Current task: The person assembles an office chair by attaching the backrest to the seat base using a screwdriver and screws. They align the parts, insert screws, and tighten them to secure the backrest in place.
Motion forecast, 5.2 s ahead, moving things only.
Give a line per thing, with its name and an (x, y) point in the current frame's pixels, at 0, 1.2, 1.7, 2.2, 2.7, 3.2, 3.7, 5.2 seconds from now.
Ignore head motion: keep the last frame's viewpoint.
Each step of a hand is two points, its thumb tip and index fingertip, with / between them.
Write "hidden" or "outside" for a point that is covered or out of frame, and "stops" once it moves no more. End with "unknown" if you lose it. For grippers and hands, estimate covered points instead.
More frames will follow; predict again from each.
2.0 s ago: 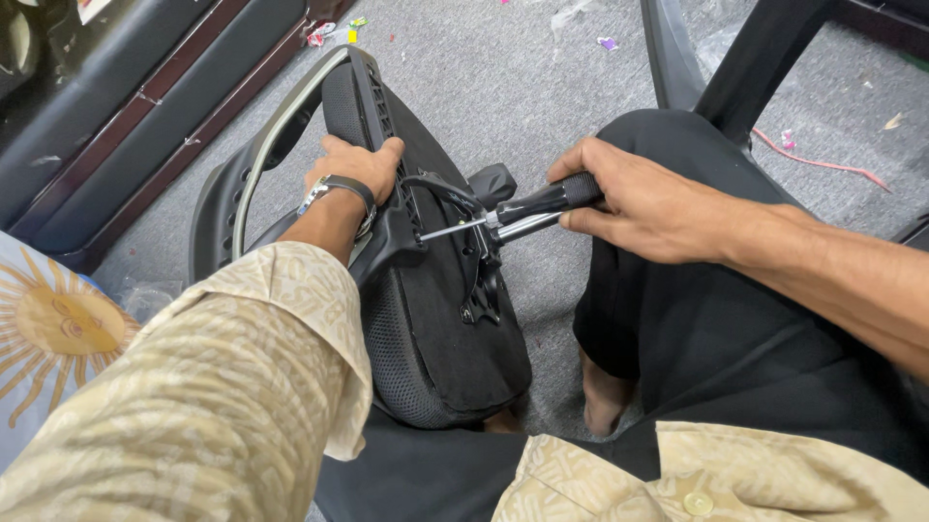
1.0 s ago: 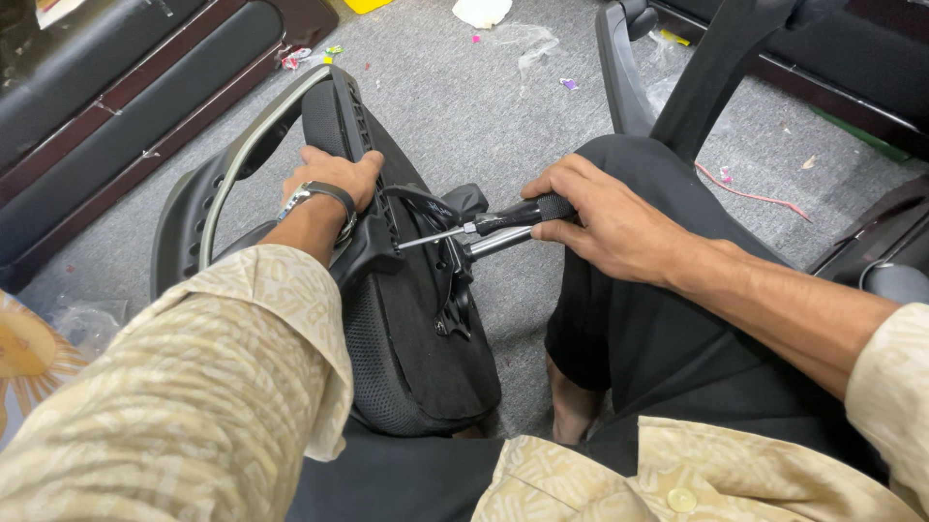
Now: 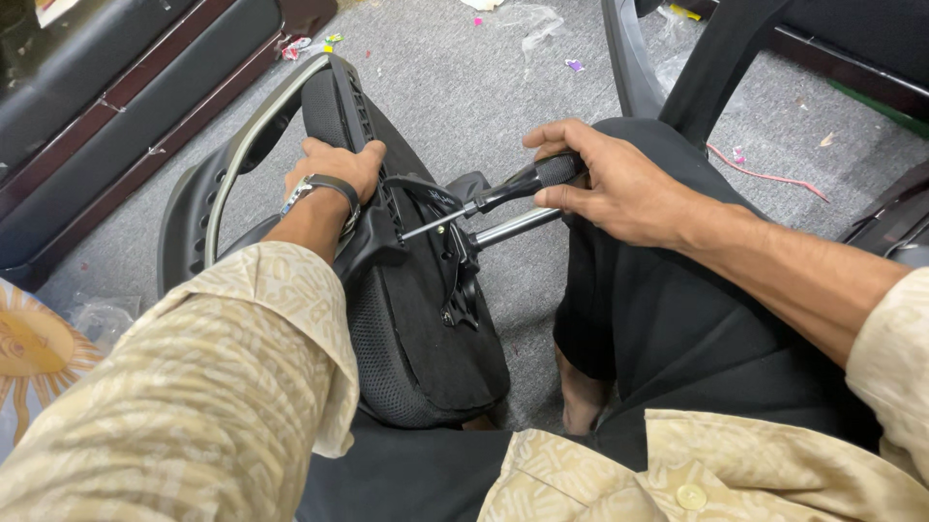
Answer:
right hand: (535, 197)/(524, 139) (538, 162)/(546, 181) (527, 170)/(510, 163) (531, 210)/(513, 173) (532, 176)/(522, 194) (537, 213)/(520, 175) (533, 196)/(527, 193) (536, 220)/(526, 181)

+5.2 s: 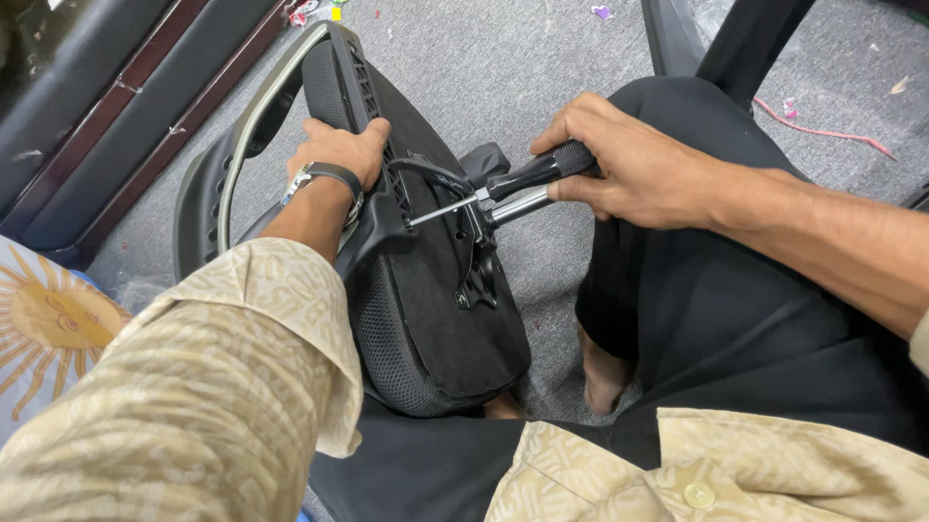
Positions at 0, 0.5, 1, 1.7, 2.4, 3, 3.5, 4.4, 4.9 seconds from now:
right hand: (551, 198)/(539, 156) (545, 174)/(548, 160) (553, 193)/(533, 146) (537, 154)/(549, 172) (542, 186)/(528, 149) (542, 191)/(524, 147) (526, 153)/(536, 150) (542, 158)/(571, 187) (552, 182)/(534, 144)

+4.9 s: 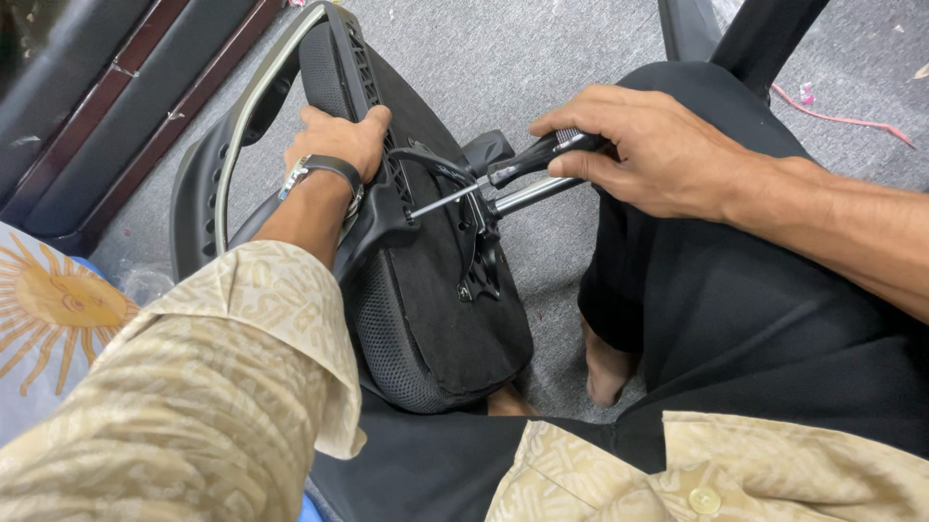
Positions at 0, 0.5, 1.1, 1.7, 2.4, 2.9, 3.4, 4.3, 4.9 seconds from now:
right hand: (556, 172)/(537, 132) (569, 184)/(556, 147) (551, 148)/(547, 145) (544, 178)/(529, 141) (547, 183)/(526, 135) (568, 191)/(558, 149) (534, 169)/(524, 155) (545, 158)/(544, 160) (547, 184)/(528, 140)

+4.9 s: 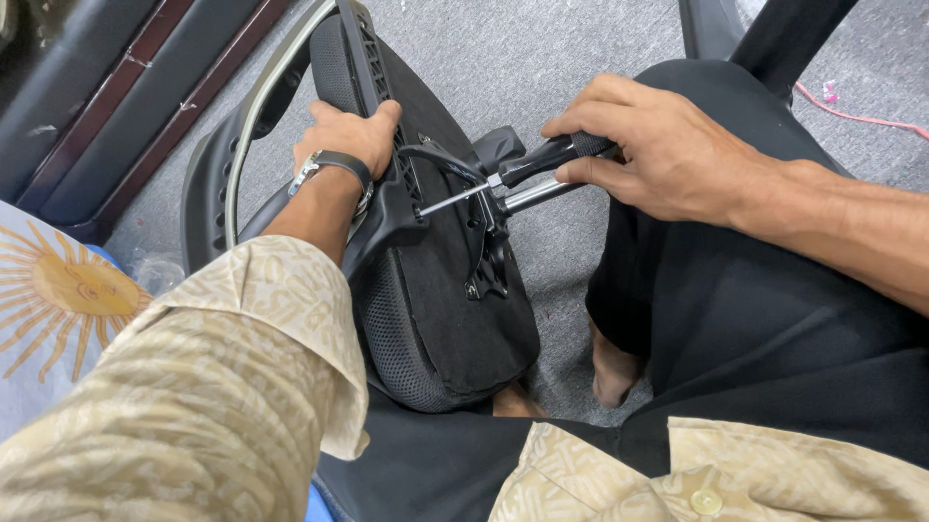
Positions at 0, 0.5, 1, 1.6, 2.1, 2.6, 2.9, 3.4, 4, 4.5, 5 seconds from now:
black-handled screwdriver: (517, 170) (518, 174) (524, 172) (523, 167) (524, 172) (524, 185) (524, 178) (520, 175) (520, 174) (519, 188) (519, 178)
right hand: (567, 181)/(548, 134) (562, 175)/(574, 141) (553, 151)/(555, 145) (576, 179)/(551, 135) (580, 178)/(568, 127) (557, 150)/(581, 169) (578, 189)/(567, 140) (552, 172)/(545, 147) (574, 189)/(557, 144) (560, 198)/(556, 138) (562, 192)/(547, 150)

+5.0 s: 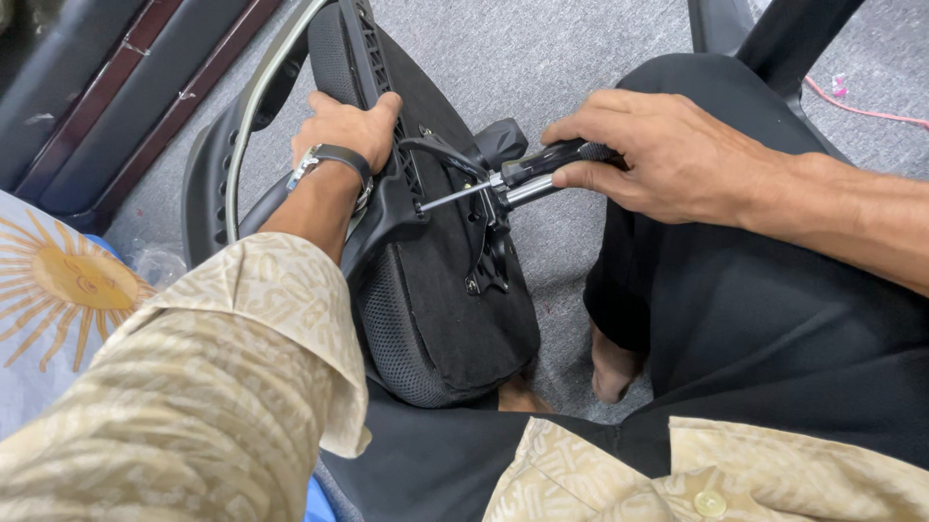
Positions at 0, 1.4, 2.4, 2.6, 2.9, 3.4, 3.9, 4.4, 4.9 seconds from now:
right hand: (561, 185)/(547, 142) (590, 179)/(571, 126) (568, 187)/(558, 135) (566, 180)/(550, 129) (561, 170)/(563, 166) (571, 171)/(552, 124) (555, 161)/(559, 146) (557, 195)/(543, 152) (573, 189)/(560, 145)

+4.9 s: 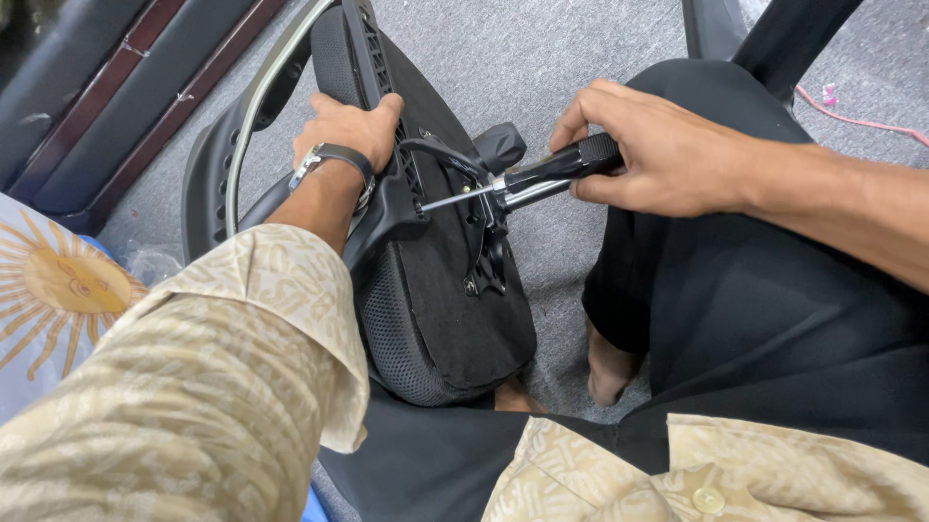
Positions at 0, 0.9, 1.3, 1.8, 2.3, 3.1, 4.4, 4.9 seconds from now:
black-handled screwdriver: (521, 177) (522, 176) (517, 167) (520, 175) (515, 168) (520, 176) (544, 196) (605, 153)
black office chair seat with armrests: (422, 235) (425, 232) (422, 231) (424, 234) (422, 232) (424, 232) (340, 235) (354, 187)
left hand: (395, 99)/(315, 109) (394, 97)/(311, 106) (394, 96)/(312, 106) (395, 100)/(315, 109) (391, 97)/(313, 105) (395, 99)/(316, 106) (348, 273)/(347, 261) (407, 266)/(368, 289)
right hand: (574, 192)/(560, 148) (579, 193)/(556, 141) (558, 186)/(532, 142) (565, 195)/(547, 146) (551, 182)/(533, 145) (530, 154)/(583, 188) (575, 178)/(585, 221) (614, 156)/(636, 184)

